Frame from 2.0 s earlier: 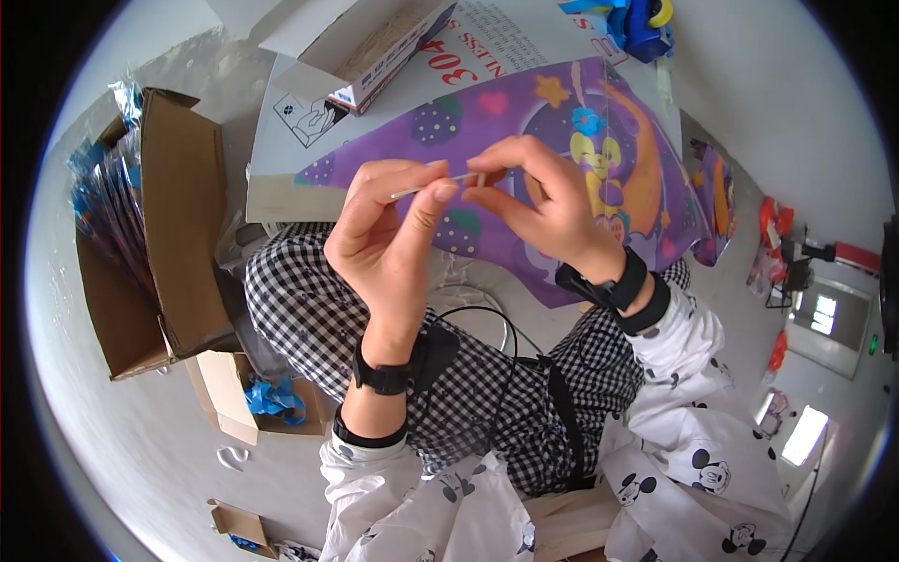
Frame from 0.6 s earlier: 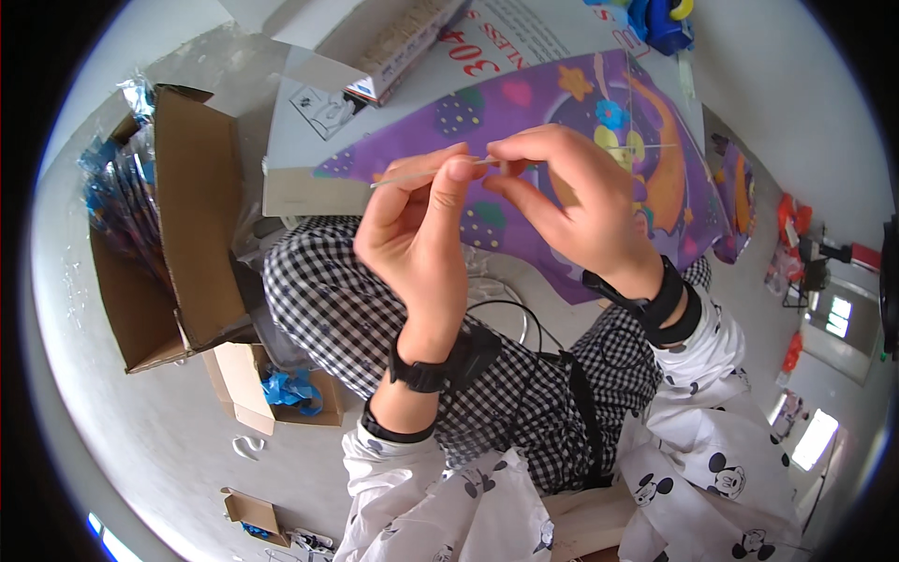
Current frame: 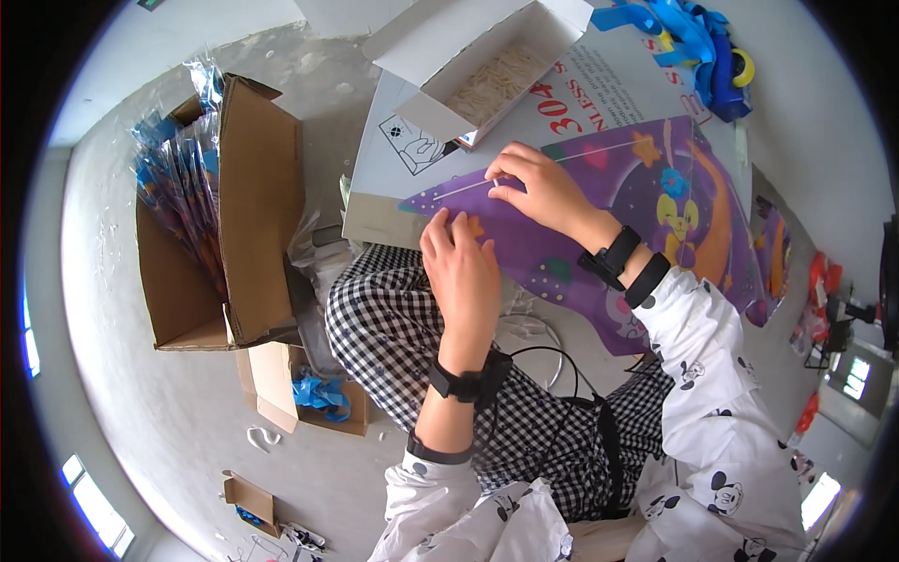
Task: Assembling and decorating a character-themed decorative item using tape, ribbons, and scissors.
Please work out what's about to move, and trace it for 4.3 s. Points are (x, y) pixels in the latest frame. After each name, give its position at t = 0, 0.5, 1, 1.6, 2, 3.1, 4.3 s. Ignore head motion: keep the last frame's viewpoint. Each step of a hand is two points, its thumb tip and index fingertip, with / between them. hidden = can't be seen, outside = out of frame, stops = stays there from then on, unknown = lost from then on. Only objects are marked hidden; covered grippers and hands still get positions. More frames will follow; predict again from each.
thin white kite rod: (555, 162) (545, 166) (545, 167) (528, 167) (530, 165) (549, 159) (538, 157)
small white plastic connector: (496, 183) (484, 186) (486, 183) (508, 174) (545, 161) (554, 158) (554, 158)
right hand: (493, 189)/(497, 176) (485, 194)/(486, 179) (490, 189)/(491, 177) (509, 178)/(512, 168) (550, 167)/(549, 157) (567, 152)/(562, 144) (577, 143)/(573, 135)

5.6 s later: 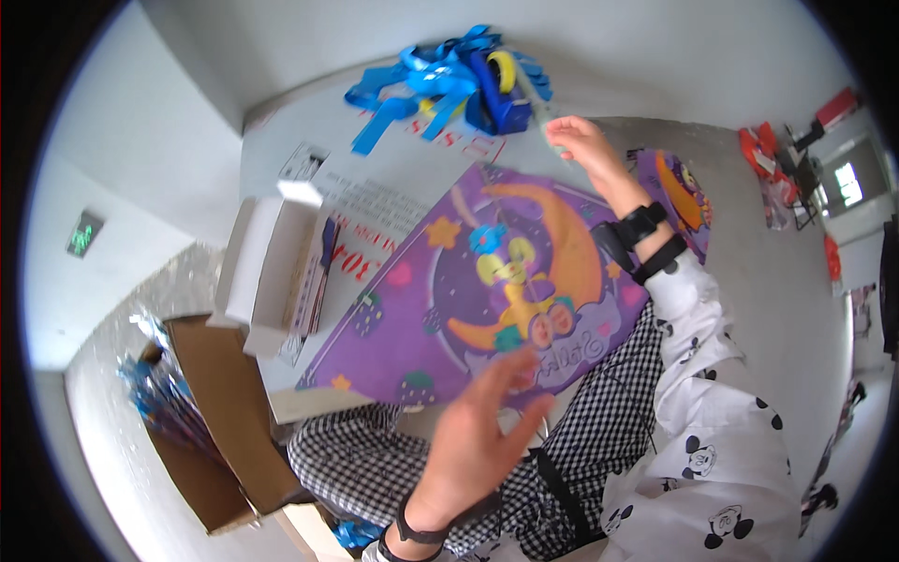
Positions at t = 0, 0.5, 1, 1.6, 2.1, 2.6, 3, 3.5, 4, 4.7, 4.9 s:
long clear tape strip: hidden hidden (507, 103) (549, 188) (557, 194) (578, 179) (432, 420) (344, 323) (348, 309) (358, 306) (361, 305)
left hand: (538, 402)/(521, 351) (496, 149)/(509, 146) (489, 103)/(506, 117) (502, 102)/(503, 116) (507, 104)/(507, 113) (521, 83)/(518, 84) (132, 493)/(123, 470) (287, 421)/(286, 419) (293, 403)/(292, 398) (302, 388)/(306, 390) (305, 384)/(310, 387)
right hand: (544, 136)/(540, 130) (502, 94)/(504, 103) (505, 84)/(503, 97) (593, 278)/(588, 285) (593, 295)/(592, 305) (623, 302)/(625, 301) (633, 301)/(634, 289) (443, 233)/(444, 228) (432, 218)/(435, 218) (439, 215)/(442, 212) (438, 213)/(443, 206)

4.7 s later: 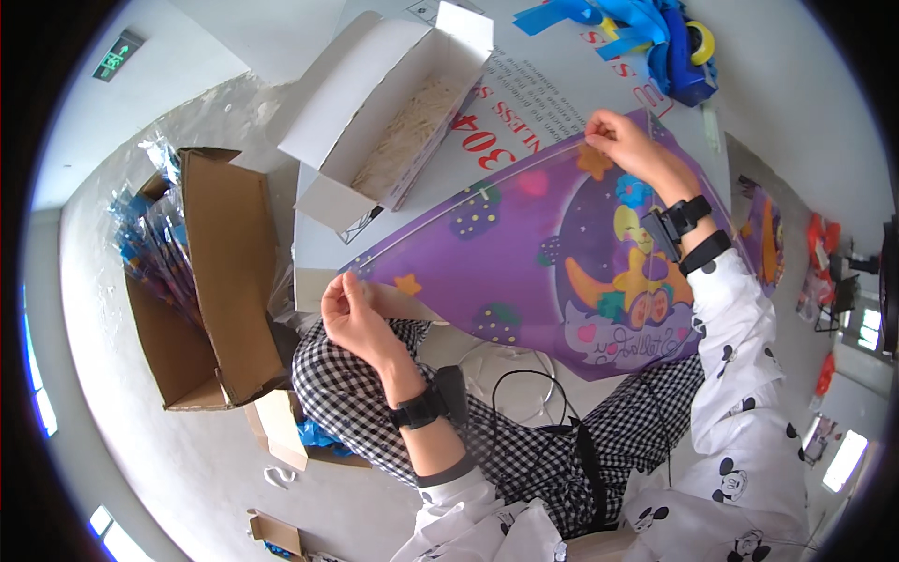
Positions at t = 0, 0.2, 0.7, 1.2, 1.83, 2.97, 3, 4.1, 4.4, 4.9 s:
left hand: (346, 273)/(349, 276) (351, 269)/(354, 273) (353, 269)/(352, 274) (353, 269)/(352, 276) (353, 268)/(352, 276) (355, 265)/(338, 273) (354, 265)/(338, 273) (482, 241)/(459, 200) (499, 234)/(482, 189) (488, 222)/(480, 184)
right hand: (586, 138)/(590, 137) (585, 135)/(592, 131) (580, 136)/(591, 125) (576, 137)/(588, 125) (580, 136)/(592, 127) (583, 136)/(604, 128) (583, 135)/(603, 127) (560, 153)/(557, 132) (497, 184)/(488, 163) (501, 174)/(498, 170)

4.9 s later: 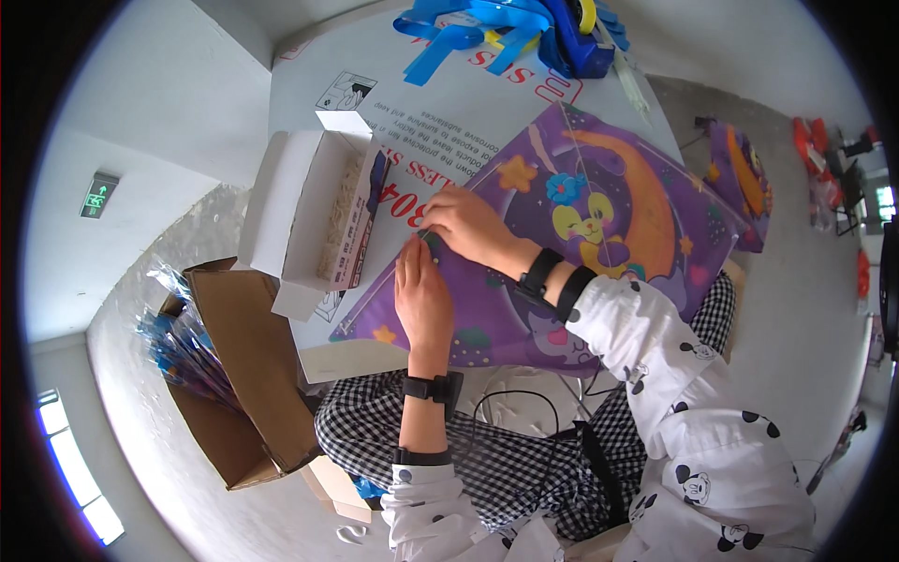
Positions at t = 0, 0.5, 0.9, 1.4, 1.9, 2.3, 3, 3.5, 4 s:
short clear tape piece: hidden hidden hidden hidden hidden hidden (595, 35) (600, 53) (581, 88)
left hand: (439, 268)/(421, 239) (444, 280)/(412, 246) (400, 330)/(364, 304) (433, 303)/(387, 279) (448, 306)/(406, 279) (411, 286)/(391, 276) unknown
right hand: (434, 224)/(430, 222) (440, 229)/(435, 228) (515, 157)/(509, 157) (535, 259)/(522, 224) (614, 339)/(623, 306) (640, 187)/(634, 169) (588, 33)/(589, 40) (598, 52)/(601, 54) (583, 80)/(584, 80)

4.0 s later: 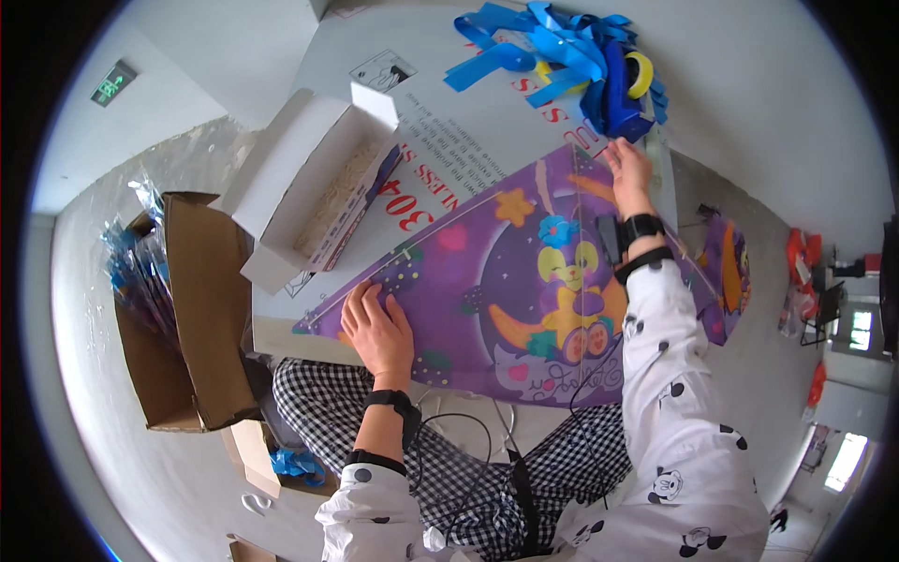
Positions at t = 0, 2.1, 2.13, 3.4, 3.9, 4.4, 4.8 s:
short clear tape piece: (608, 146) (444, 217) (443, 217) hidden hidden hidden hidden
short clear tape piece: hidden hidden hidden (642, 103) (640, 117) (639, 126) (631, 134)
right hand: (613, 139)/(614, 140) (444, 214)/(454, 214) (442, 214)/(452, 211) (637, 98)/(636, 102) (642, 112)/(645, 116) (641, 121)/(642, 122) (636, 129)/(639, 130)

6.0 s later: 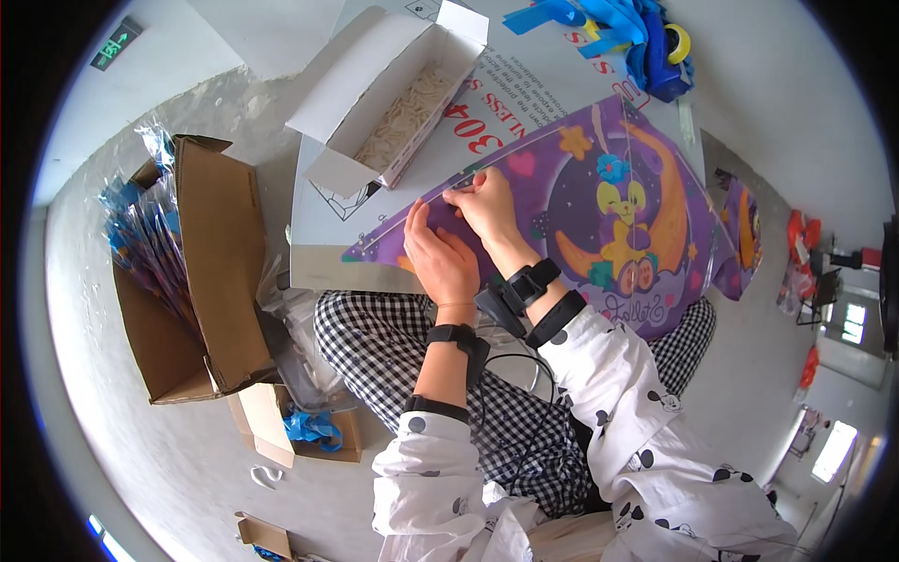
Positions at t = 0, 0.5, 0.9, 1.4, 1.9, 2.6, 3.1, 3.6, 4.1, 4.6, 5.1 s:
purple cartoon kite sheet: (590, 218) (590, 218) (590, 218) (590, 218) (593, 220) (586, 215) (619, 239) (818, 246) (587, 169) (568, 180) (523, 213)
thin white kite rod: (461, 178) (461, 178) (461, 178) (461, 178) (476, 153) (509, 165) (586, 240) (609, 187) (623, 154) (599, 173) hidden
open white carton of connectors: (396, 101) (396, 101) (396, 101) (396, 101) (396, 101) (396, 101) (396, 101) (396, 101) (408, 50) (434, 36) (434, 36)
left hand: (440, 230)/(424, 205) (455, 225)/(426, 185) (463, 219)/(430, 182) (450, 217)/(428, 179) (457, 213)/(425, 173) (466, 268)/(443, 228) (527, 328)/(521, 284) (475, 297)/(441, 260) (382, 114)/(378, 115) (561, 265)/(574, 216) (375, 305)/(383, 279)
right hand: (447, 190)/(473, 182) (452, 189)/(468, 180) (448, 186)/(465, 179) (545, 261)/(549, 264) (635, 368)/(635, 366) (613, 321)/(618, 332) (719, 313)/(718, 292) (830, 279)/(840, 251) (549, 320)/(548, 295) (518, 332)/(519, 316) (604, 212)/(609, 188)

